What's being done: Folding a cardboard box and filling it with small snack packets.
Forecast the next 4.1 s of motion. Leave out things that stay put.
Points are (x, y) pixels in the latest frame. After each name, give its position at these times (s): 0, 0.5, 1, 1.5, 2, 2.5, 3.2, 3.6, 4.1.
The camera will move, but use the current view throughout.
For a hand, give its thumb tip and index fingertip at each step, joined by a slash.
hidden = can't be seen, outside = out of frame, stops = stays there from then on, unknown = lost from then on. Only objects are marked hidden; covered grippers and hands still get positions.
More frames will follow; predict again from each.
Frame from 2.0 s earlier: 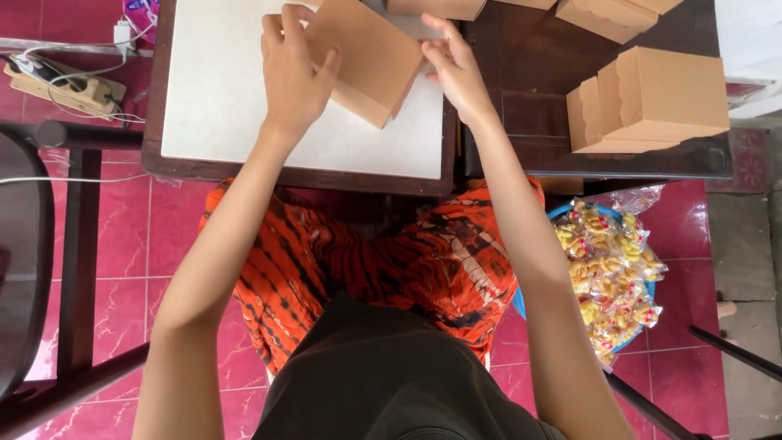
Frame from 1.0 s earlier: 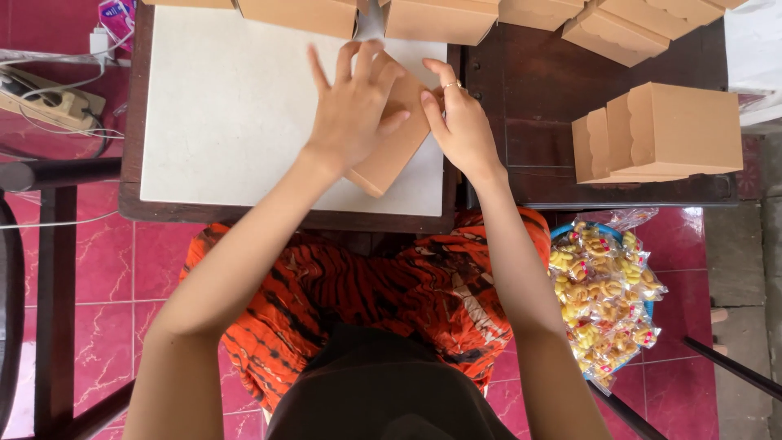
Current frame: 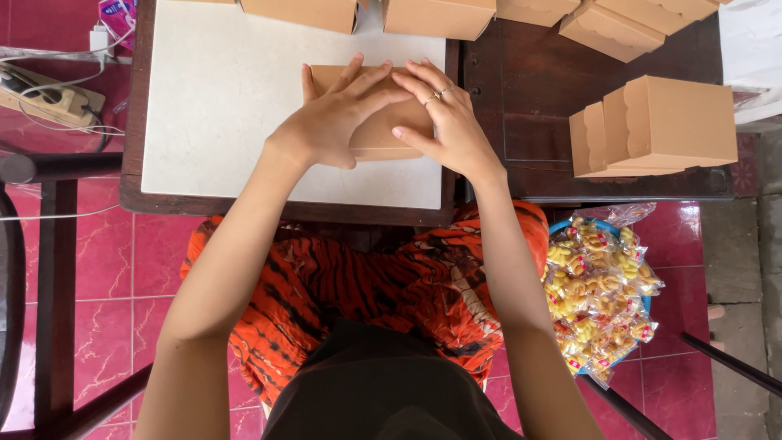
brown cardboard box with scalloped lid: (369, 112) (393, 107) (391, 120) (399, 115) (400, 120) (399, 118) (398, 100) (398, 108) (394, 123)
left hand: (336, 153)/(409, 89) (368, 139)/(395, 88) (366, 103)/(374, 53) (348, 39)/(323, 55) (356, 40)/(357, 61) (384, 53)/(365, 3) (394, 151)/(417, 64) (356, 126)/(391, 59) (353, 117)/(378, 92)
right hand: (395, 128)/(394, 75) (407, 139)/(409, 82) (444, 96)/(435, 70) (455, 73)/(464, 60) (455, 75)/(471, 50) (449, 80)/(448, 46) (399, 109)/(411, 58) (400, 118)/(401, 74) (411, 116)/(405, 95)

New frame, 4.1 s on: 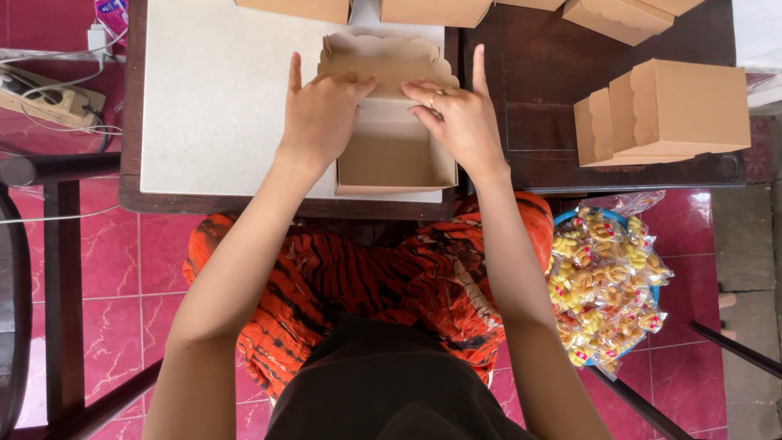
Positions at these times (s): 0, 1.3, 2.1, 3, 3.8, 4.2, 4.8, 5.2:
brown cardboard box with scalloped lid: (391, 115) (396, 129) (397, 130) (391, 125) (381, 121) (381, 122) (384, 117) (396, 121)
left hand: (350, 109)/(374, 83) (379, 109)/(378, 128) (364, 110)/(368, 131) (380, 107)/(373, 122) (392, 113)/(379, 111) (387, 108)/(386, 117) (358, 100)/(367, 102) (359, 102)/(367, 112)
right hand: (409, 107)/(402, 85) (408, 106)/(409, 121) (406, 108)/(406, 124) (403, 107)/(408, 118) (407, 109)/(417, 115) (402, 114)/(406, 114) (420, 102)/(426, 109) (407, 106)/(413, 114)

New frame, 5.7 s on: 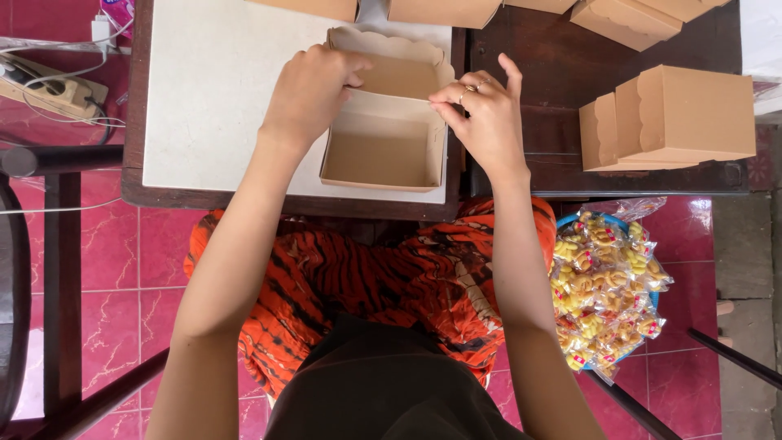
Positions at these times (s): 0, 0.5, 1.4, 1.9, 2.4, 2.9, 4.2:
brown cardboard box with scalloped lid: (386, 110) (391, 113) (392, 125) (393, 125) (397, 125) (410, 129) (399, 122)
left hand: (333, 93)/(369, 65) (339, 94)/(373, 84) (397, 112)/(389, 130) (387, 109)/(383, 121) (394, 118)/(396, 115) (378, 111)/(385, 128) (342, 97)/(361, 108)
right hand: (432, 99)/(435, 104) (431, 101)/(436, 107) (408, 116)/(418, 117) (421, 105)/(424, 122) (411, 108)/(420, 123) (408, 108)/(417, 124) (415, 113)/(417, 112)

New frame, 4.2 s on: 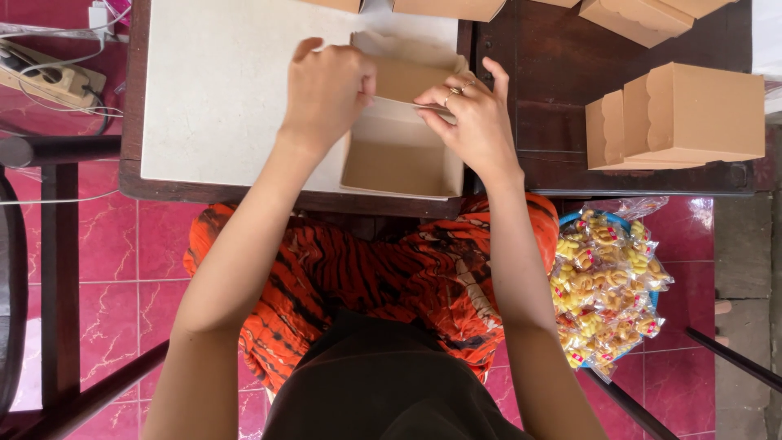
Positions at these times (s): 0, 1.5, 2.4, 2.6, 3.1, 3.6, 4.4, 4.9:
brown cardboard box with scalloped lid: (403, 116) (381, 108) (381, 110) (380, 112) (383, 109) (380, 109) (383, 109) (379, 141)
left hand: (345, 89)/(365, 101) (371, 101)/(398, 88) (343, 158)/(345, 176) (326, 153)/(330, 171) (370, 149)/(367, 156) (329, 138)/(339, 148) (325, 143)/(334, 137) (401, 104)/(384, 117)
right hand: (419, 107)/(422, 106) (418, 101)/(422, 93) (398, 147)/(426, 172) (410, 149)/(444, 170) (391, 159)/(428, 181) (407, 153)/(440, 175) (418, 151)/(450, 173) (416, 127)/(447, 152)

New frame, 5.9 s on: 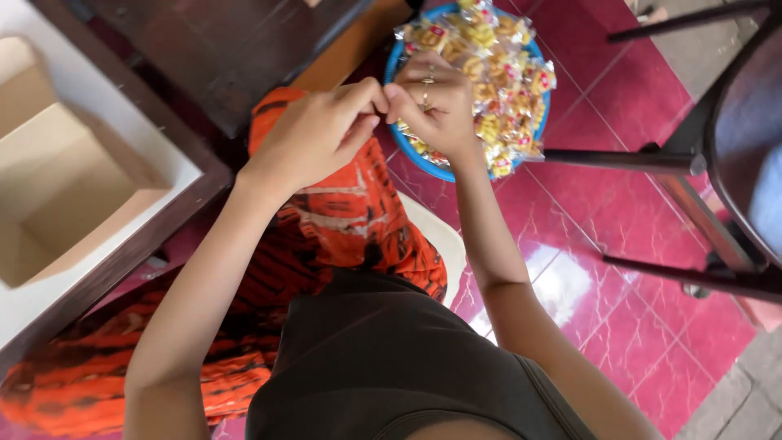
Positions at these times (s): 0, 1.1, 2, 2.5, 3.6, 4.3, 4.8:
left hand: (370, 120)/(373, 114) (455, 111)/(462, 118) (446, 78)/(448, 63) (405, 101)/(408, 67) (419, 119)/(418, 111) (418, 113)/(419, 98) (422, 103)/(416, 87)
right hand: (387, 86)/(388, 121) (488, 101)/(519, 68) (455, 95)/(496, 51) (460, 115)/(455, 121) (453, 134)/(468, 132) (439, 130)/(425, 139) (447, 136)/(437, 135)

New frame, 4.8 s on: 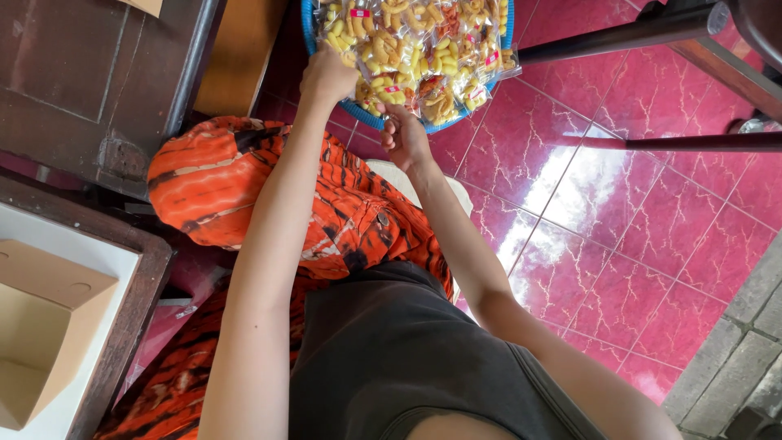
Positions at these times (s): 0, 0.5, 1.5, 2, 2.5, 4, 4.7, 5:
brown cardboard box with scalloped lid: (43, 328) (43, 328) (43, 328) (43, 328) (43, 328) (43, 328) (43, 328) outside
clear packet of yellow snacks: (387, 90) (389, 40) (367, 17) (371, 22) (361, 26) outside outside outside
clear packet of red-orange snacks: (434, 93) (434, 93) (434, 93) (439, 92) (438, 91) outside outside outside
left hand: (346, 74)/(335, 55) (366, 40)/(365, 33) (384, 33)/(370, 17) (386, 40)/(372, 21) (387, 44)/(371, 20) outside outside outside
right hand: (388, 103)/(377, 106) (378, 71)/(362, 79) (456, 78)/(458, 81) (448, 76)/(449, 98) (455, 91)/(461, 104) outside outside outside

